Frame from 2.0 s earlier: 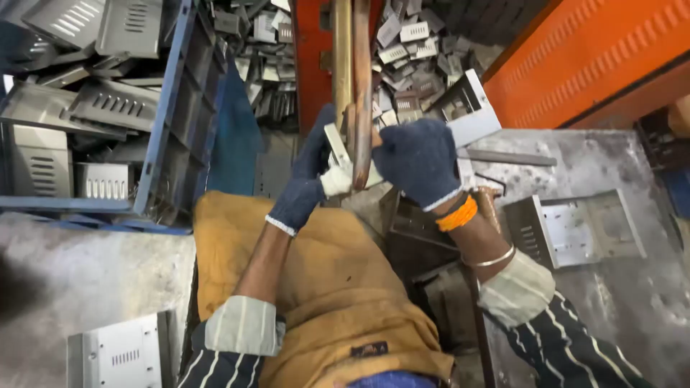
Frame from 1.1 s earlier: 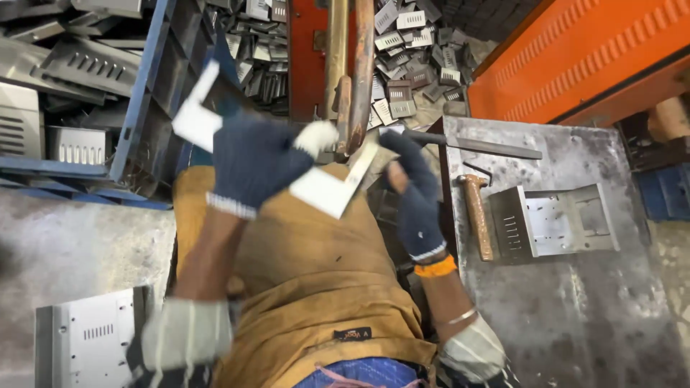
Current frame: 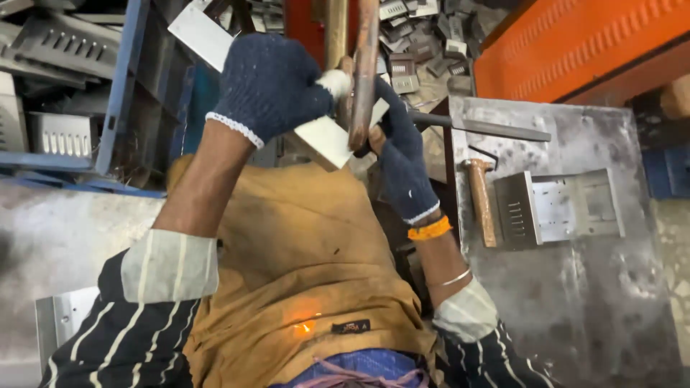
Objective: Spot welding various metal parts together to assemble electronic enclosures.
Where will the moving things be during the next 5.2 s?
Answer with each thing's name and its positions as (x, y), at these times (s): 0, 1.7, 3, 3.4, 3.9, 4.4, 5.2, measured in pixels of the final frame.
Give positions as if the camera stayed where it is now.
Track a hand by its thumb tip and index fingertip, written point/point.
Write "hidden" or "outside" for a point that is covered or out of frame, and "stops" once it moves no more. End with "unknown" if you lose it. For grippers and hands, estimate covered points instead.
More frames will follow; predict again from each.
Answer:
folded sheet metal enclosure: (275, 92) (553, 205) stops
folded sheet metal enclosure: (67, 323) hidden (242, 183) (237, 177) (428, 79) (357, 139) (365, 131)
small slotted metal side panel: (67, 45) hidden (60, 70) (35, 77) (202, 182) (242, 178) (281, 160)
left hand: (330, 94)/(305, 92) (150, 254)/(137, 239) (95, 131)/(89, 98) (80, 124)/(66, 113) (194, 180)/(246, 175) (237, 179)/(280, 169) (276, 159)/(309, 142)
right hand: (370, 133)/(377, 88) (449, 199)/(454, 199) (268, 224)/(308, 224) (266, 224)/(305, 222) (388, 206)/(396, 174) (387, 160)/(368, 129) (366, 189)/(384, 159)

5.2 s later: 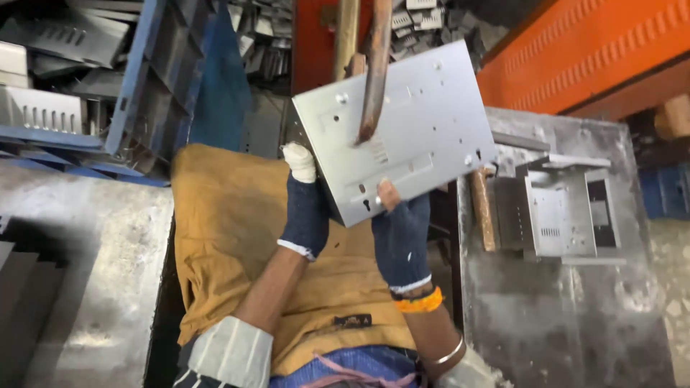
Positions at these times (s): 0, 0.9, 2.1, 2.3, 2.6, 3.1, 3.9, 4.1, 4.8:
folded sheet metal enclosure: (394, 131) (401, 65) (420, 98) (412, 106) (424, 93) (436, 88) (421, 68) (418, 66) (394, 72)
small slotted metal side panel: (307, 156) (304, 78) hidden hidden hidden hidden hidden hidden hidden
left hand: (298, 156)/(328, 141) (344, 115)/(302, 72) (313, 124)/(313, 87) (322, 142)/(333, 108) (331, 140)/(343, 125) (340, 138)/(354, 120) (392, 172)/(362, 104) (390, 174)/(359, 109) (342, 174)/(320, 117)
right hand: (391, 190)/(408, 161) (398, 113)/(403, 97) (446, 140)/(441, 109) (449, 139)/(433, 111) (454, 124)/(443, 104) (455, 127)/(458, 99) (464, 87)/(447, 71) (460, 86)/(444, 72) (436, 99)/(436, 69)

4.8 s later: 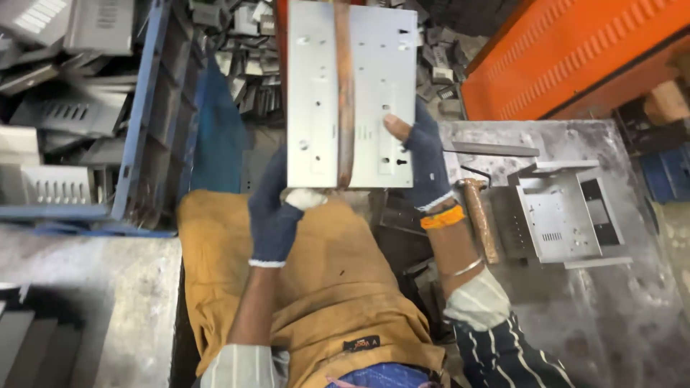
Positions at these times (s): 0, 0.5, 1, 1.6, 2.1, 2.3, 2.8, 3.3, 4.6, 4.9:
folded sheet metal enclosure: (351, 97) (332, 99) (375, 105) (397, 155) (409, 143) (407, 145) (405, 137) (405, 169) (284, 167) (271, 137)
left hand: (318, 198)/(291, 147) (292, 192)/(274, 159) (331, 188)/(290, 153) (344, 182)/(311, 122) (344, 187)/(315, 110) (342, 184)/(313, 113) (341, 163)/(315, 107) (296, 168)/(302, 133) (330, 160)/(310, 161) (320, 138)/(300, 134)
right hand: (394, 116)/(391, 89) (374, 118)/(368, 95) (421, 124)/(401, 106) (372, 126)/(393, 151) (373, 134)/(389, 152) (370, 136)/(390, 155) (366, 129)/(390, 152) (368, 154)/(385, 169) (367, 209)/(372, 155) (351, 187)/(368, 124)

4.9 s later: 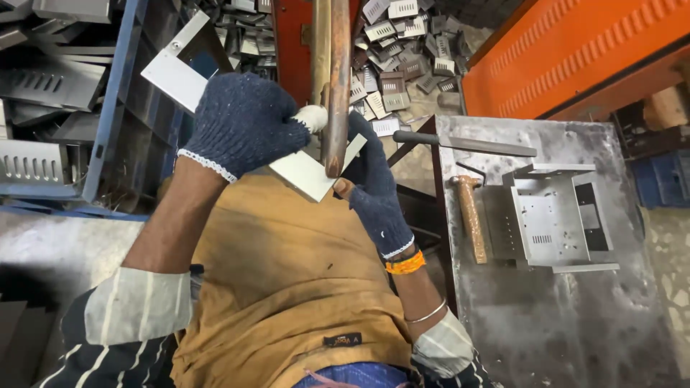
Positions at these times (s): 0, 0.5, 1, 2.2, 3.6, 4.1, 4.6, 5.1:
folded sheet metal enclosure: (250, 124) (253, 117) (264, 117) (347, 251) (516, 207) stops
folded sheet metal enclosure: hidden hidden hidden hidden hidden outside (48, 304) outside
stack of nested metal enclosures: (27, 339) (27, 339) (27, 339) (27, 339) (27, 339) outside (84, 355) (81, 328)
left hand: (305, 129)/(284, 122) (314, 128)/(295, 119) (317, 129)/(297, 125) (408, 236)/(381, 247) (227, 221)/(219, 206) (1, 337)/outside (103, 290)/(29, 286) (90, 308)/(81, 270)
right hand: (333, 184)/(358, 116) (335, 179)/(356, 118) (341, 187)/(356, 128) (443, 201)/(416, 223) (247, 257)/(240, 245) (167, 292)/(158, 284) (169, 287)/(164, 280) (106, 299)/(44, 234)

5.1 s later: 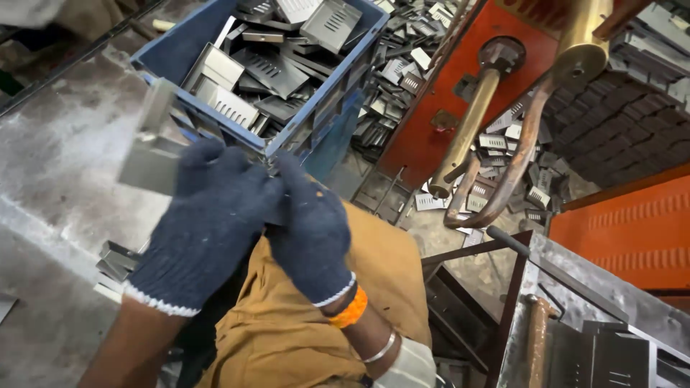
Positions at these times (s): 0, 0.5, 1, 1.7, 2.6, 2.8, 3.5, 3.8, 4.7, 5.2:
folded sheet metal enclosure: (189, 162) (369, 159) (362, 163) (353, 163) (356, 169) (359, 168) (371, 162) (366, 161) (433, 184) (616, 271)
small slotted metal side panel: hidden hidden hidden hidden hidden (286, 79) (289, 97) (292, 102) (240, 188) (319, 333)
left hand: (260, 219)/(273, 190) (285, 101)/(288, 82) (300, 109)/(281, 94) (283, 111)/(274, 100) (274, 105)/(269, 97) (290, 85)/(270, 72) (299, 133)/(282, 121) (325, 148)/(297, 135) (196, 109)/(222, 128) (334, 257)/(368, 274)
right hand: (267, 220)/(281, 155) (365, 209)/(390, 213) (361, 210)/(387, 199) (351, 218)/(383, 210) (352, 219)/(384, 217) (354, 218)/(387, 214) (361, 213)/(396, 205) (360, 214)/(395, 208) (412, 271)/(449, 240) (614, 309)/(614, 278)

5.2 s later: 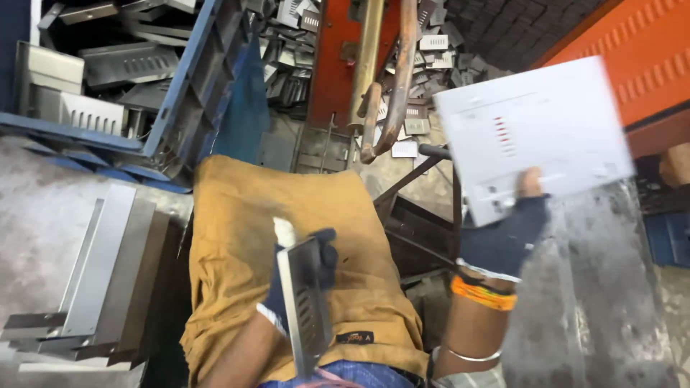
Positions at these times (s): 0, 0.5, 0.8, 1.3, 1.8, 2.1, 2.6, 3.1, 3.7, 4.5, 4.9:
folded sheet metal enclosure: (530, 138) (415, 147) (417, 151) (418, 153) (419, 144) (437, 107) (439, 89) (445, 89) (434, 103) (430, 105) (436, 103)
small slotted metal side panel: (304, 307) (282, 201) (323, 196) (336, 175) (338, 161) (354, 130) (359, 103) (362, 104) hidden hidden hidden
left hand: (291, 232)/(330, 234) (252, 173)/(287, 155) (301, 161)/(338, 175) (315, 131)/(349, 141) (367, 201)/(332, 145) (385, 203)/(345, 111) (383, 179)/(349, 83) (382, 174)/(352, 83) (328, 127)/(329, 100) (349, 151)/(362, 135) (352, 155)/(362, 144)
right hand: (537, 173)/(532, 145) (423, 182)/(422, 164) (408, 197)/(416, 177) (404, 195)/(416, 175) (420, 189)/(424, 167) (425, 156)/(431, 133) (424, 137)/(426, 124) (425, 137)/(432, 122) (425, 152)/(440, 122) (447, 144)/(450, 123) (448, 149)/(459, 118)

